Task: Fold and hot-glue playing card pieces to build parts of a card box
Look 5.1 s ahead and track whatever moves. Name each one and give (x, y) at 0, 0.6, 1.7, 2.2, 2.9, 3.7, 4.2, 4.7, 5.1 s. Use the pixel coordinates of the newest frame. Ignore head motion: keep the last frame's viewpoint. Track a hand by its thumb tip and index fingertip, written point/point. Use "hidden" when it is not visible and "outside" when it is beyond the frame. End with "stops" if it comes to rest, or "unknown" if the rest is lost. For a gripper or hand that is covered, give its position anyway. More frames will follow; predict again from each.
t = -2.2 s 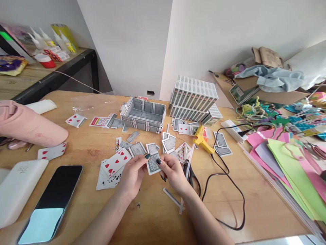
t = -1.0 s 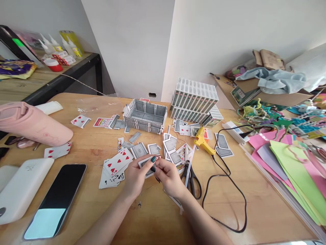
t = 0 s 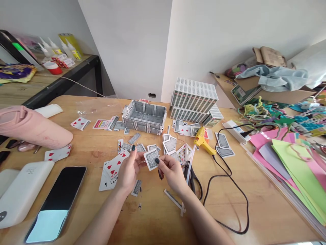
left hand: (141, 150)/(150, 155) (141, 155)/(142, 161) (151, 166)/(153, 154) (147, 165)/(150, 151) (152, 163)/(149, 149) (154, 159)/(152, 151) (154, 159)/(153, 155) (153, 160)/(153, 159) (153, 159)/(153, 159)
right hand: (157, 160)/(157, 166) (157, 159)/(157, 164) (157, 161)/(154, 164) (161, 158)/(159, 158) (151, 171)/(158, 155) (163, 158)/(162, 153) (163, 157)/(161, 157) stops

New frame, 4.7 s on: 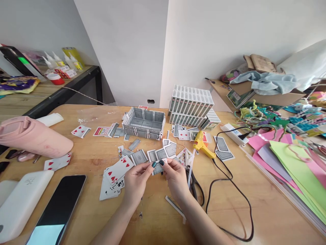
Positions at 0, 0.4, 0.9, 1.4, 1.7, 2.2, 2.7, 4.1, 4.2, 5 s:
hearts playing card piece: (158, 167) (158, 167) (157, 167) (157, 168) (158, 168) (160, 169) (158, 174) stops
left hand: (154, 165)/(154, 164) (153, 165)/(154, 164) (153, 165)/(153, 167) (153, 165)/(153, 170) (150, 165)/(154, 170) (154, 169)/(155, 171) (152, 173)/(147, 182) (153, 172)/(153, 180) stops
right hand: (163, 162)/(162, 164) (163, 162)/(162, 164) (163, 163)/(162, 163) (163, 164)/(162, 164) (164, 162)/(163, 163) (164, 163)/(164, 163) (159, 167)/(159, 167) (158, 172)/(156, 171) stops

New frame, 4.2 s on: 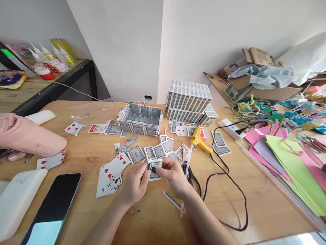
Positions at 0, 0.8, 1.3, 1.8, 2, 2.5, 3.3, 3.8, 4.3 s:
hearts playing card piece: (154, 170) (155, 171) (156, 172) (155, 173) (156, 173) (154, 171) (151, 167) (151, 166) (144, 169)
left hand: (149, 168)/(151, 176) (150, 167)/(151, 177) (148, 167)/(147, 179) (148, 168)/(146, 182) (149, 168)/(147, 182) (149, 168)/(148, 180) (146, 167)/(145, 178) (147, 167)/(142, 178) (153, 168)/(153, 166)
right hand: (154, 169)/(153, 168) (154, 170)/(154, 167) (156, 168)/(159, 172) (158, 165)/(165, 178) (158, 165)/(167, 179) (157, 164)/(166, 177) (156, 164)/(163, 177) (155, 165)/(158, 177) (150, 173)/(149, 182)

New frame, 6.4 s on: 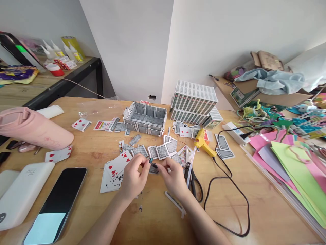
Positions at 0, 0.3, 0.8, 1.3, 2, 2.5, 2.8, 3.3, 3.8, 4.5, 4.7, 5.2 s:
hearts playing card piece: (153, 168) (157, 163) (157, 159) (157, 163) (160, 164) (156, 157) (153, 156) (141, 146) (144, 151) (142, 150) (148, 158) (147, 159)
yellow hot glue gun: (202, 142) (202, 142) (202, 142) (202, 142) (202, 142) (203, 141) (202, 140) (216, 139) (180, 150) (181, 155) (180, 156) (177, 157)
left hand: (150, 162)/(148, 170) (144, 175)/(144, 168) (141, 177)/(142, 176) (148, 167)/(155, 157) (152, 173)/(159, 160) (150, 164)/(149, 164) (147, 160)/(146, 162) (137, 156)/(135, 158) (142, 158)/(140, 160) (139, 154)/(141, 155) (139, 156)/(140, 153) (140, 157)/(140, 154)
right hand: (159, 165)/(164, 173) (163, 159)/(165, 166) (165, 155)/(164, 160) (163, 158)/(161, 156) (164, 156)/(164, 158) (207, 151)/(206, 139) (205, 150)/(205, 138) (212, 145)/(210, 144) (176, 160)/(172, 161) (174, 163)/(173, 163) (173, 164)/(174, 162) (169, 165)/(173, 165)

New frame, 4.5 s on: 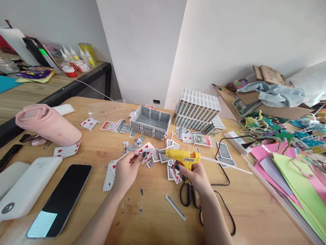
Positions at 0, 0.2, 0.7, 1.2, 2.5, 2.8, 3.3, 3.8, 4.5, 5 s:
hearts playing card piece: (146, 152) (152, 159) (151, 160) (153, 161) (145, 155) (137, 151) (137, 149) (137, 151) (132, 147) (125, 145)
yellow hot glue gun: (184, 158) (184, 159) (181, 160) (181, 162) (201, 149) (203, 151) (191, 154) (194, 156) stops
narrow face-card strip: (150, 163) (150, 163) (150, 163) (150, 163) (150, 163) (150, 163) (150, 163) (151, 165) (156, 159) (150, 175)
left hand: (144, 155)/(145, 156) (144, 157)/(145, 154) (144, 158)/(145, 155) (146, 158)/(147, 156) (138, 155)/(139, 152) (131, 152)/(131, 149) (130, 152)/(130, 149) (130, 152)/(131, 149) (126, 150)/(125, 149) (120, 147)/(118, 146)
right hand: (177, 166)/(176, 166) (176, 167)/(177, 165) (172, 168)/(175, 168) (176, 169)/(179, 171) (197, 158)/(202, 152) (199, 159)/(205, 153) (186, 159)/(187, 152) (152, 158)/(151, 161) (163, 150)/(164, 152) (157, 166)/(158, 171)

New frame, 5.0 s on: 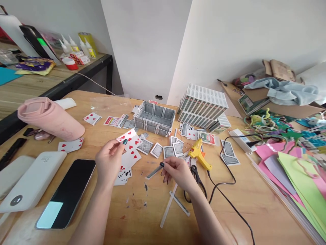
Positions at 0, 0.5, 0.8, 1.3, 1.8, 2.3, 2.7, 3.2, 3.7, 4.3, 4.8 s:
hearts playing card piece: (129, 141) (120, 140) (119, 138) (126, 140) (134, 143) (147, 154) (149, 155) (150, 156) (153, 158) (151, 163) (152, 171)
narrow face-card strip: (155, 171) (158, 168) (154, 178) stops
small black-suit card scrap: (142, 138) (142, 138) (142, 138) (142, 138) (144, 136) (158, 151) (160, 151) (159, 150) (159, 151) (158, 155) (156, 162)
gray-backed half card: (145, 146) (145, 146) (145, 146) (145, 158) (147, 160) (147, 160) (147, 160) hidden hidden hidden hidden
left hand: (124, 144)/(122, 142) (114, 141)/(113, 139) (115, 141)/(113, 139) (120, 143)/(119, 141) (128, 145)/(127, 143) (139, 150)/(143, 146) (142, 151)/(146, 148) (143, 152)/(146, 149) (146, 155)/(152, 155) (152, 156)/(151, 152) (153, 164)/(154, 162)
right hand: (162, 163)/(163, 168) (165, 168)/(163, 168) (158, 165)/(159, 167) (142, 161)/(147, 152) (147, 141)/(147, 141) (162, 149)/(160, 150) (164, 149)/(163, 150) (163, 149)/(163, 150) (163, 150)/(162, 152) (162, 155)/(159, 156) (161, 158)/(157, 161)

